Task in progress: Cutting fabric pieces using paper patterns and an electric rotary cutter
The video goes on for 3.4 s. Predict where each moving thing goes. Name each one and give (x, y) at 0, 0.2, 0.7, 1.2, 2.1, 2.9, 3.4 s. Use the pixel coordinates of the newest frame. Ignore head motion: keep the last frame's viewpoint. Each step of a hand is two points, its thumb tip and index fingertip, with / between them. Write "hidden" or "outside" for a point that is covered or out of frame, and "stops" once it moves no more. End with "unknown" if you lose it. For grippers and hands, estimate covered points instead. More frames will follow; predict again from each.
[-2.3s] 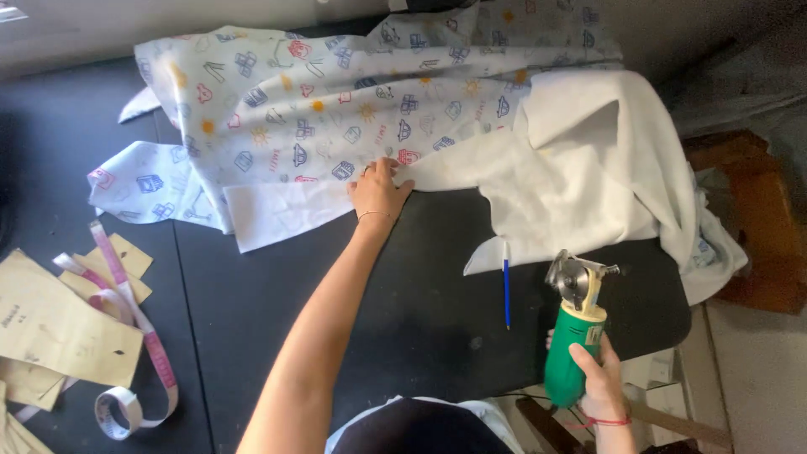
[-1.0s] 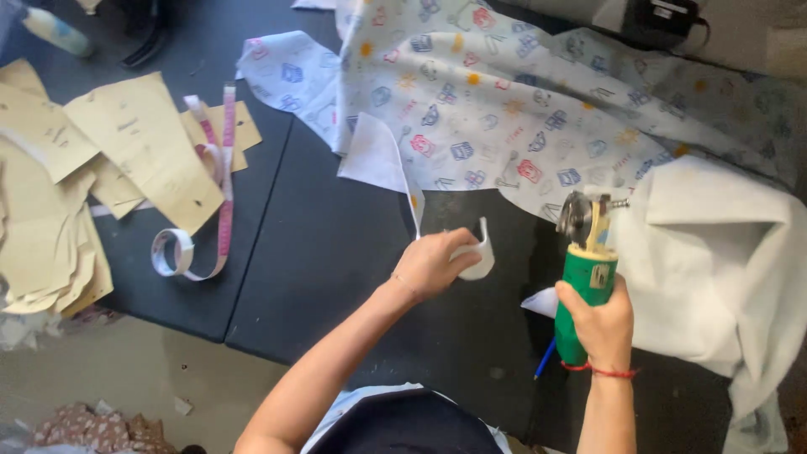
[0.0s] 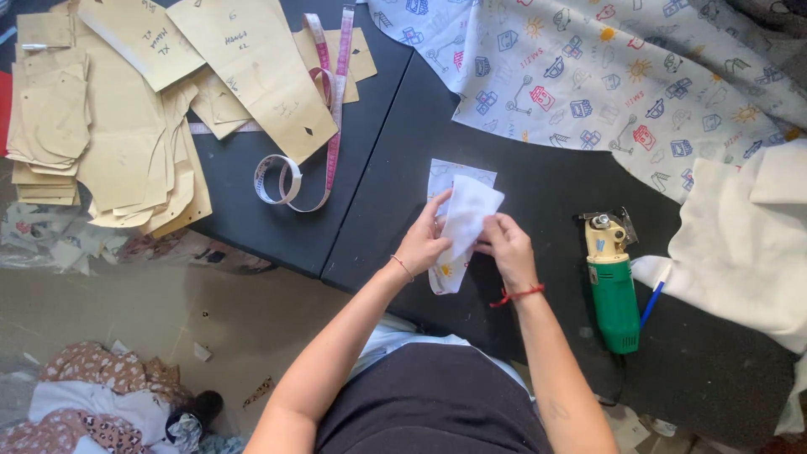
green electric rotary cutter: (612, 280) (612, 280) (612, 280) (612, 280) (612, 280) (612, 280) (595, 276)
small cut fabric strip: (459, 221) (455, 216) (457, 217) (450, 221) (109, 271) hidden hidden
left hand: (451, 245)/(454, 189) (446, 235)/(439, 178) (445, 241)/(440, 215) (445, 275)/(431, 273) (86, 293)/(82, 296) (86, 233)/(88, 229) (446, 129)/(430, 105)
right hand: (492, 219)/(484, 217) (470, 208)/(484, 190) (466, 216)/(487, 196) (470, 238)/(476, 236) (189, 323)/(181, 315) (428, 269)/(431, 257) (581, 302)/(627, 283)

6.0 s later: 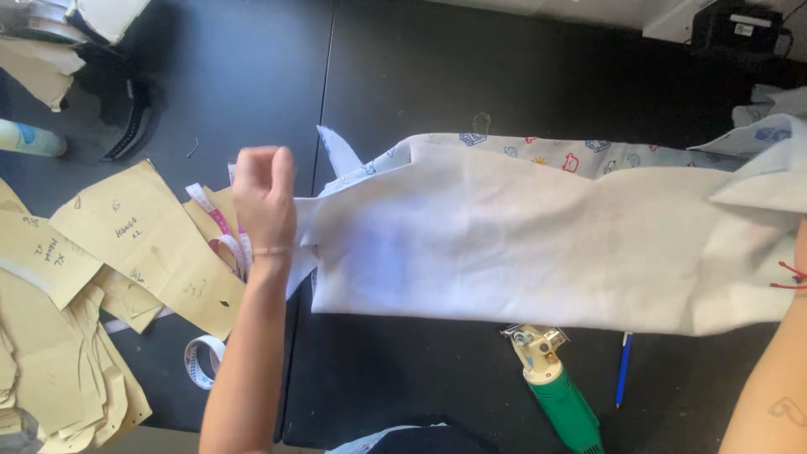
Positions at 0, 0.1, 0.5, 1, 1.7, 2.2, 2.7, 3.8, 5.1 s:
large printed fabric with white reverse: (555, 240) (547, 235) (538, 237) (541, 232) (542, 238) (550, 225) (532, 221) (519, 216) (552, 228)
left hand: (287, 147)/(285, 153) (329, 139)/(328, 125) (270, 135)/(263, 138) (350, 175)/(332, 161) (374, 189)/(358, 180) (362, 157)/(355, 156) (344, 142)/(316, 114) (326, 200)/(307, 192) (424, 269)/(416, 235)

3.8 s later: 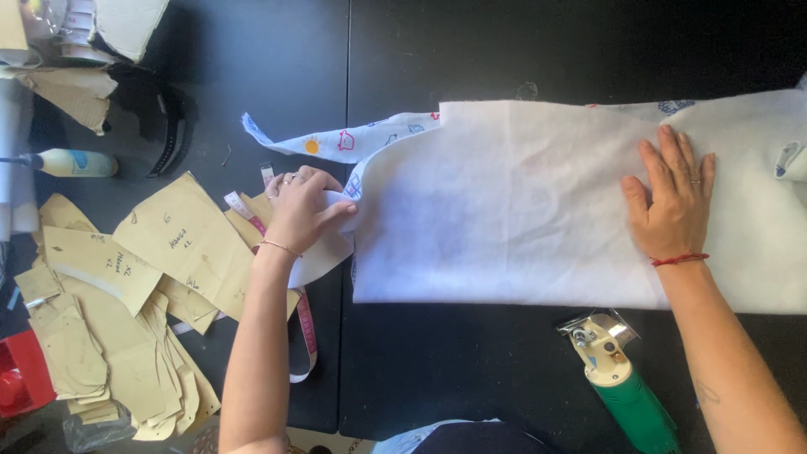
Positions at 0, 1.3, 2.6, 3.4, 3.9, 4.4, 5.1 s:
green electric rotary cutter: (618, 385) (618, 385) outside hidden hidden outside outside
large printed fabric with white reverse: (574, 204) (617, 218) (655, 256) (558, 271) (529, 254) stops
blue pen with white cap: (707, 368) (707, 368) outside (764, 307) (703, 366) (344, 419) (497, 361)
short sleeve paper pattern marked XL: (103, 267) (103, 267) (103, 267) (103, 267) (103, 267) (38, 334) (377, 347)
left hand: (357, 204)/(339, 196) (466, 269)/(455, 233) (583, 369)/(602, 338) (367, 318)/(362, 314) (243, 365)/(244, 367) (7, 393)/outside (332, 419)/(318, 415)
right hand: (628, 177)/(641, 146) (729, 315)/(747, 312) (782, 453)/outside (777, 327)/(761, 305) (672, 355)/(663, 326) (310, 405)/(308, 393) (455, 346)/(462, 339)

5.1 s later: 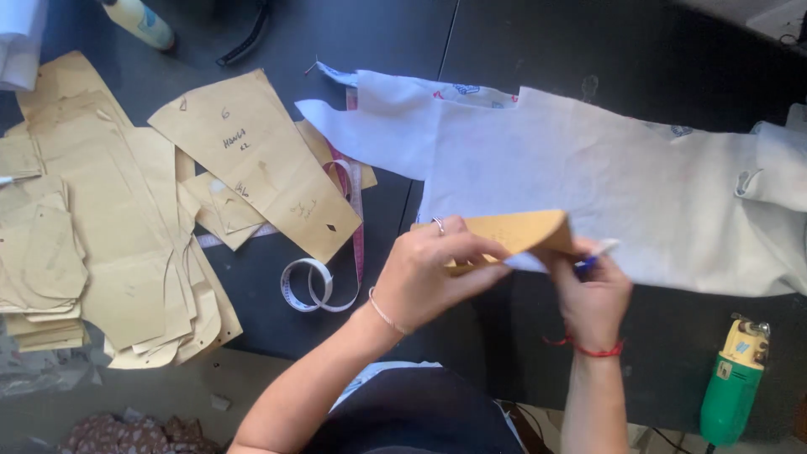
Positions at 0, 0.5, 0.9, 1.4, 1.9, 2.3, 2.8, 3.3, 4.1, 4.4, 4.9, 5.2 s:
blue pen with white cap: (593, 259) (606, 195) (586, 177) (590, 177) (588, 177) (642, 187) (548, 210) (457, 270) (403, 292) (396, 294) (484, 277) (528, 268)
short sleeve paper pattern marked XL: (498, 236) (514, 182) (507, 183) (505, 182) (505, 178) (506, 180) (508, 187) stops
long sleeve paper pattern marked 2XL: hidden hidden hidden hidden hidden hidden hidden hidden (46, 199) (91, 232) (428, 302) (444, 286)
short paper pattern with taped edge: hidden hidden hidden hidden hidden hidden hidden hidden (125, 200) (133, 227) (117, 238) (117, 238)
left hand: (504, 267)/(502, 256) (555, 239)/(556, 232) (523, 241)/(531, 200) (527, 247)/(534, 197) (536, 252)/(542, 187) (534, 251)/(540, 188) (489, 300)/(497, 271) (243, 258)/(205, 234) (57, 263)/(52, 268) (65, 297)/(56, 304) (299, 372)/(314, 386) (353, 330)/(361, 339)
right hand: (551, 249)/(560, 242) (605, 176)/(597, 178) (559, 185)/(577, 175) (561, 185)/(577, 175) (557, 185)/(575, 175) (627, 174)/(608, 177) (526, 201)/(540, 181) (449, 247)/(452, 232) (397, 272)/(394, 257) (389, 272)/(386, 256) (485, 236)/(428, 225) (488, 252)/(501, 239)

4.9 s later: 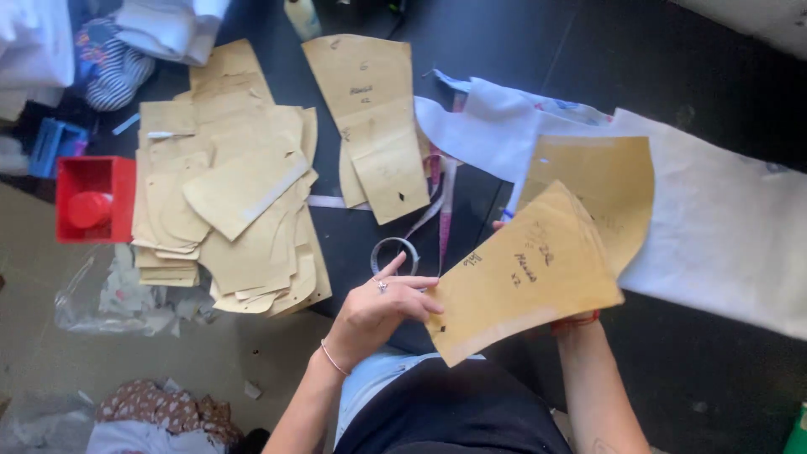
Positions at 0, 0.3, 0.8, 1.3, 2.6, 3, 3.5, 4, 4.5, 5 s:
blue pen with white cap: (580, 261) (616, 264) (634, 279) (577, 246) (413, 287) (451, 201) (516, 189) (475, 213) (641, 249) (744, 269)
long sleeve paper pattern marked 2XL: (527, 275) (529, 271) (542, 267) (468, 256) (342, 174) (263, 198) (252, 230) stops
short paper pattern with taped edge: (246, 189) (246, 189) (246, 189) (246, 189) (376, 224) (282, 174) (286, 206) stops
long sleeve paper pattern marked 6: (369, 120) (369, 120) (369, 120) (369, 120) (369, 120) (369, 120) (438, 97) (413, 139) stops
sleeve paper pattern marked 2: (351, 183) (351, 183) (351, 183) (351, 183) (351, 183) (351, 183) (382, 154) (255, 109) (573, 217) (650, 232)
left hand: (422, 304)/(430, 321) (459, 286)/(464, 296) (483, 283)/(491, 287) (304, 220)/(275, 195) (329, 206)/(342, 184) (274, 210)/(219, 159) (379, 182)/(338, 152) (199, 158)/(194, 133) (585, 232)/(556, 233) (573, 192)/(578, 217)
right hand: (582, 227)/(520, 216) (575, 250)/(587, 241) (598, 264)/(610, 258) (536, 243)/(552, 231) (392, 298)/(392, 296) (420, 200)/(442, 201) (489, 176)/(503, 188) (440, 233)/(464, 219) (640, 244)/(613, 243) (721, 253)/(740, 261)

